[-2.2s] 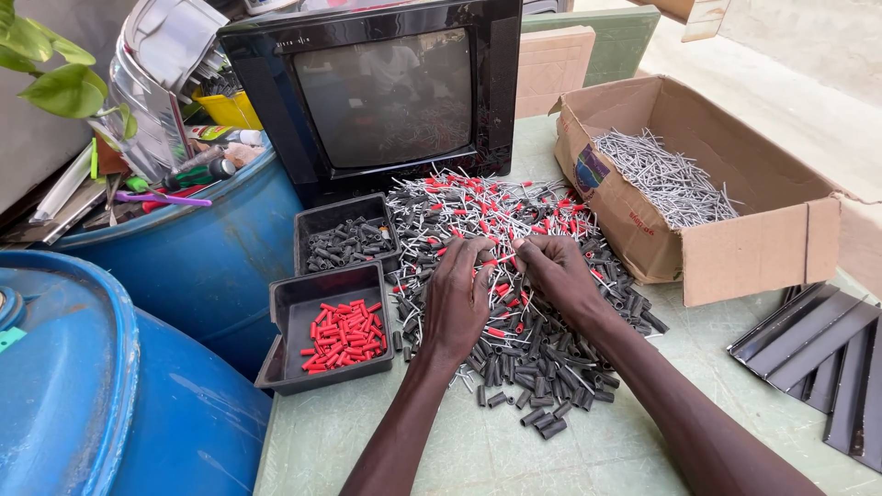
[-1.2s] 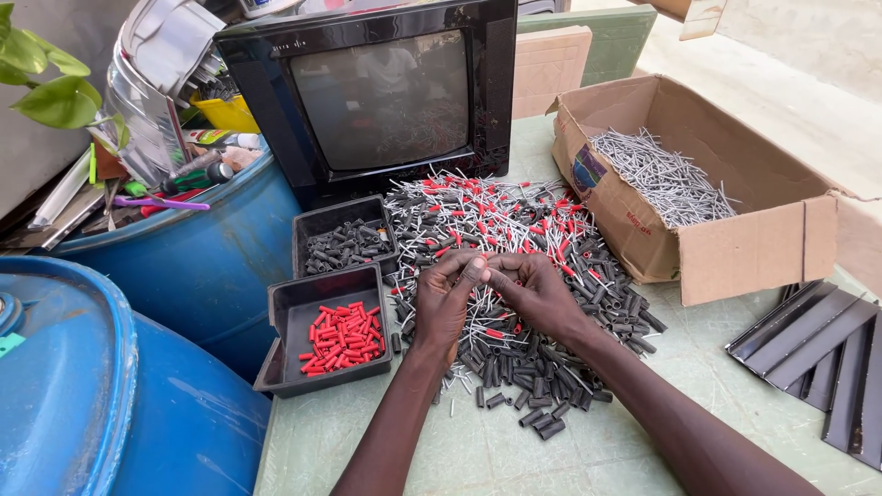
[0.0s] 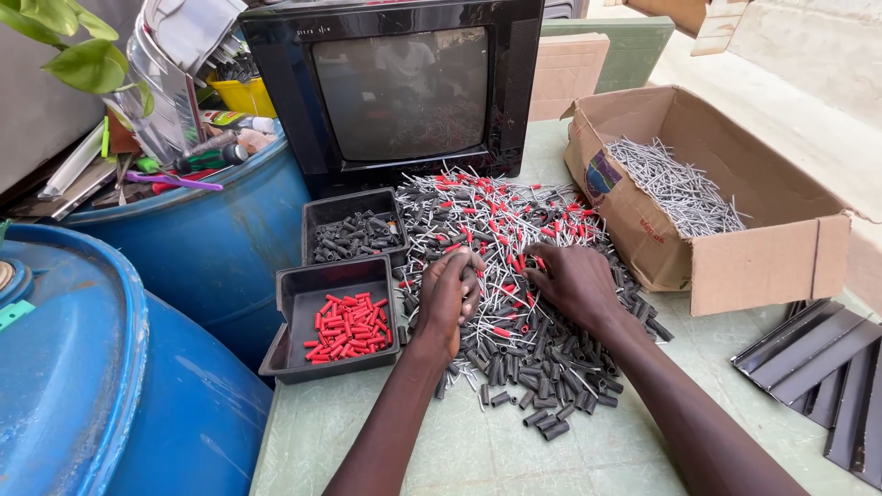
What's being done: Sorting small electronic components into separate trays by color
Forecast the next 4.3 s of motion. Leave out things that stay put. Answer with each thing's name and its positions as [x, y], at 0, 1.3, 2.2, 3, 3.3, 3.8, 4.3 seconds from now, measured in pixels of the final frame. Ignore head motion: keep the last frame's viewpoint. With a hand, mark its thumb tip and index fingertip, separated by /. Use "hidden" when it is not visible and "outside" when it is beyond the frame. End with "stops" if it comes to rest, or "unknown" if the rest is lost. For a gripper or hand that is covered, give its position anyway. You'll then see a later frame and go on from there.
handful of red plastic caps: hidden [495, 279] hidden [496, 277] [491, 285] [552, 265] hidden
left hand: [467, 253]/[483, 267] [484, 252]/[500, 259] [453, 243]/[470, 251] [480, 252]/[499, 260] [414, 236]/[430, 244] [493, 269]/[501, 256] [449, 243]/[476, 246]
right hand: [529, 274]/[527, 256] [500, 281]/[493, 296] [485, 279]/[486, 306] [495, 257]/[488, 285] [489, 285]/[490, 306] [541, 233]/[533, 246] [515, 277]/[515, 273]

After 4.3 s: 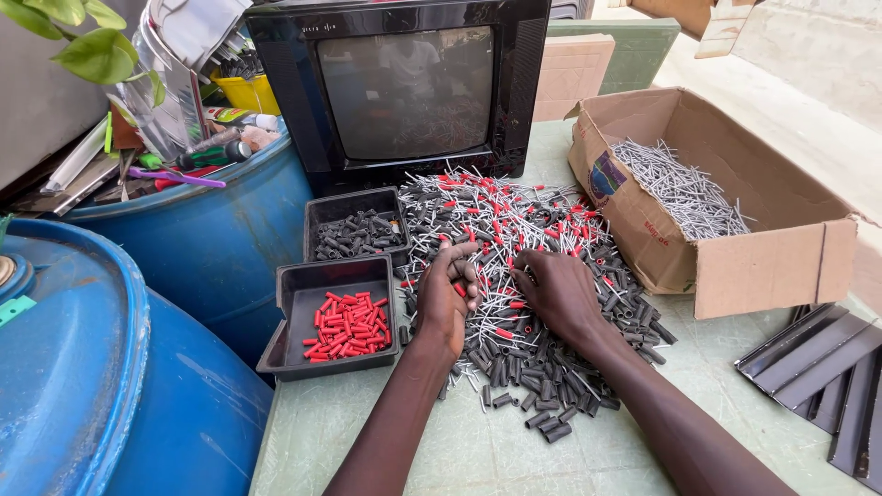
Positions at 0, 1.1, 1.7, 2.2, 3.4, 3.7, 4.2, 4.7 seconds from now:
handful of red plastic caps: hidden [500, 272] hidden hidden [524, 282] [545, 269] [585, 246] [554, 263]
left hand: [450, 243]/[478, 247] [492, 260]/[499, 253] [483, 250]/[488, 247] [482, 249]/[495, 254] [490, 259]/[497, 266] [497, 261]/[510, 271] [519, 278]/[527, 297] [505, 269]/[516, 284]
right hand: [517, 278]/[516, 274] [499, 269]/[497, 276] [494, 287]/[500, 305] [496, 279]/[508, 299] [488, 280]/[490, 291] [510, 265]/[514, 283] [556, 227]/[549, 231] [508, 257]/[503, 256]

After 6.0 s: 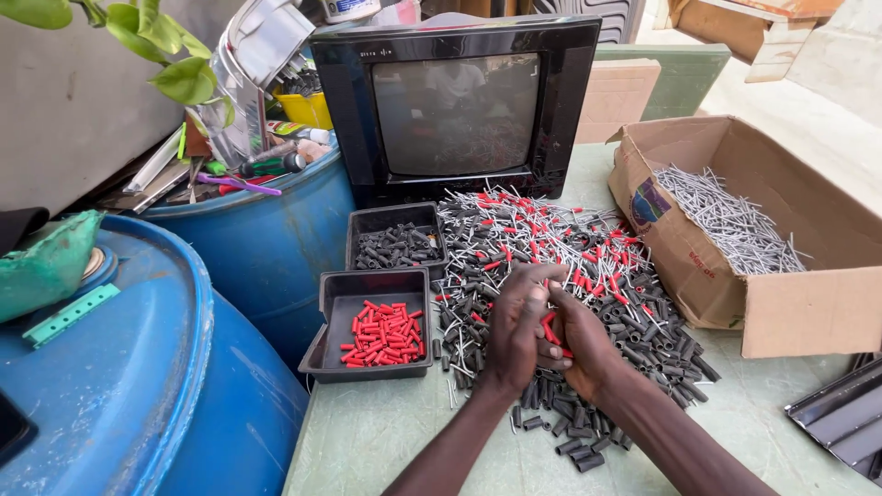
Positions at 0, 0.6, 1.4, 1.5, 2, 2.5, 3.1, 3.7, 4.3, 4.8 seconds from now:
handful of red plastic caps: [553, 332] [569, 300] hidden hidden hidden hidden hidden hidden hidden hidden
left hand: [543, 287]/[568, 260] [496, 283]/[511, 252] [530, 292]/[542, 277] [530, 290]/[542, 275] [530, 295]/[542, 279] [531, 287]/[548, 272] [557, 288]/[553, 261] [553, 288]/[556, 275] [534, 283]/[542, 281] [543, 292]/[553, 289]
right hand: [549, 282]/[535, 305] [538, 253]/[539, 270] [533, 236]/[530, 230] [565, 256]/[567, 237] [559, 284]/[561, 254] [531, 277]/[534, 256] [559, 282]/[557, 262] [551, 280]/[549, 275] [589, 280]/[578, 276] [567, 310]/[555, 278]

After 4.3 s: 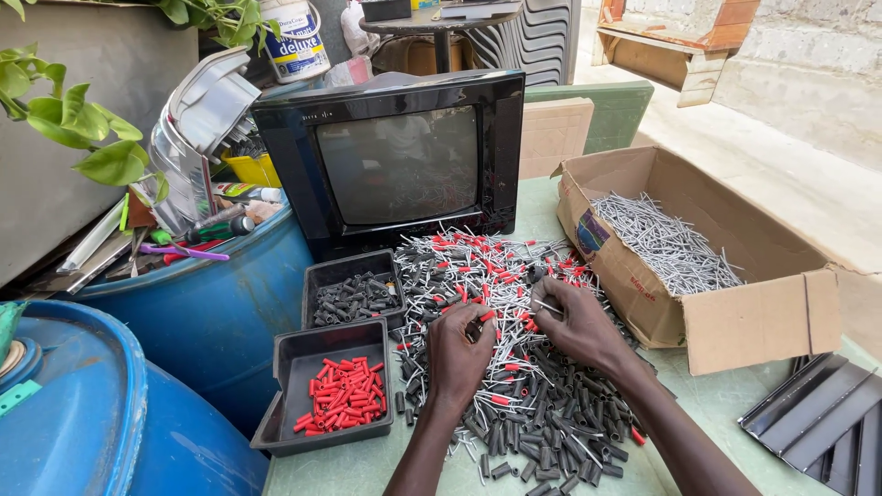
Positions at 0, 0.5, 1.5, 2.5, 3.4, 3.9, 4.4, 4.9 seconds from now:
bunch of thin grey wires: [547, 306] [539, 307] [523, 311] [550, 289] [573, 302] [563, 306] [549, 323] [535, 340]
left hand: [487, 321]/[495, 318] [497, 329]/[507, 326] [501, 319]/[504, 311] [513, 349]/[506, 335] [483, 317]/[493, 320] [411, 306]/[415, 298] [508, 373]/[507, 361] [507, 345]/[513, 340]
right hand: [540, 312]/[530, 309] [524, 344]/[510, 313] [505, 315]/[505, 329] [534, 283]/[528, 306] [570, 265]/[566, 285] [551, 270]/[544, 291] [527, 373]/[521, 353] [531, 346]/[515, 341]

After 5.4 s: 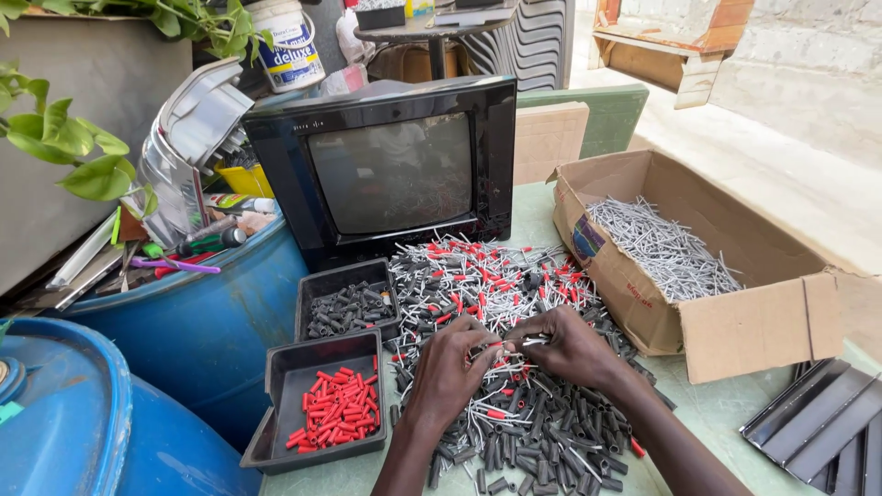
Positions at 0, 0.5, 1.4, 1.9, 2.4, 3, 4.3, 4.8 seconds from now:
bunch of thin grey wires: [531, 340] [538, 324] [532, 313] [500, 323] [508, 319] [522, 341] hidden [519, 343]
left hand: [501, 349]/[503, 339] [501, 337]/[506, 337] [499, 331]/[506, 332] [481, 324]/[489, 320] [492, 330]/[497, 325] [469, 338]/[475, 333] [486, 371]/[485, 369] [488, 367]/[485, 363]
right hand: [517, 350]/[499, 342] [512, 331]/[509, 342] [507, 315]/[498, 312] [493, 331]/[488, 342] [485, 325]/[488, 322] [504, 354]/[502, 352] [513, 375]/[517, 360] [507, 356]/[511, 353]

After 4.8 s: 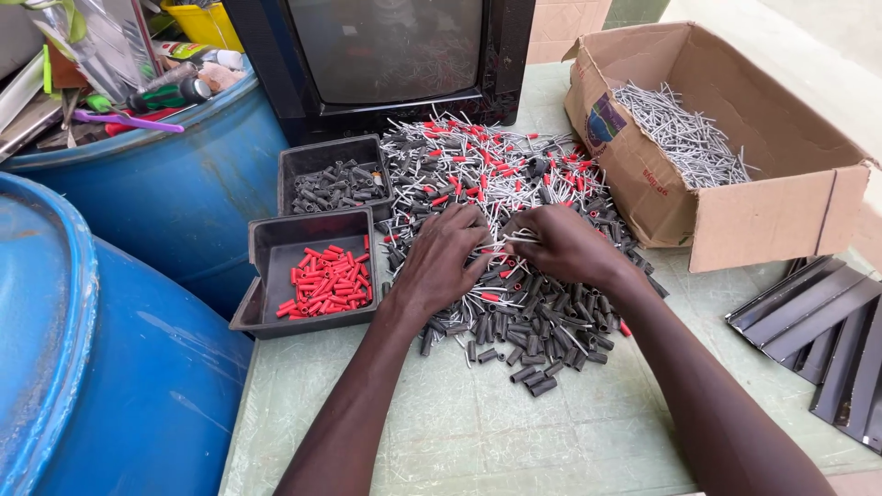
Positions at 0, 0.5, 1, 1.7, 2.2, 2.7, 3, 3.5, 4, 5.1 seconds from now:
bunch of thin grey wires: [521, 237] [526, 220] [524, 197] [570, 197] [583, 198] [557, 195] [549, 203] [570, 194] [553, 200] [589, 181]
left hand: [487, 259]/[484, 256] [483, 231]/[484, 241] [471, 213]/[482, 229] [555, 276]/[547, 288] [529, 245]/[515, 281] [498, 213]/[504, 253] [483, 211]/[489, 227] [492, 241]/[491, 234] [497, 233]/[496, 231] [498, 230]/[502, 237]
right hand: [508, 249]/[512, 246] [504, 229]/[503, 237] [508, 199]/[494, 199] [575, 157]/[565, 188] [598, 160]/[580, 180] [542, 172]/[522, 184] [552, 165]/[535, 198] [534, 181]/[522, 200] [504, 200]/[499, 199] [565, 161]/[559, 180]

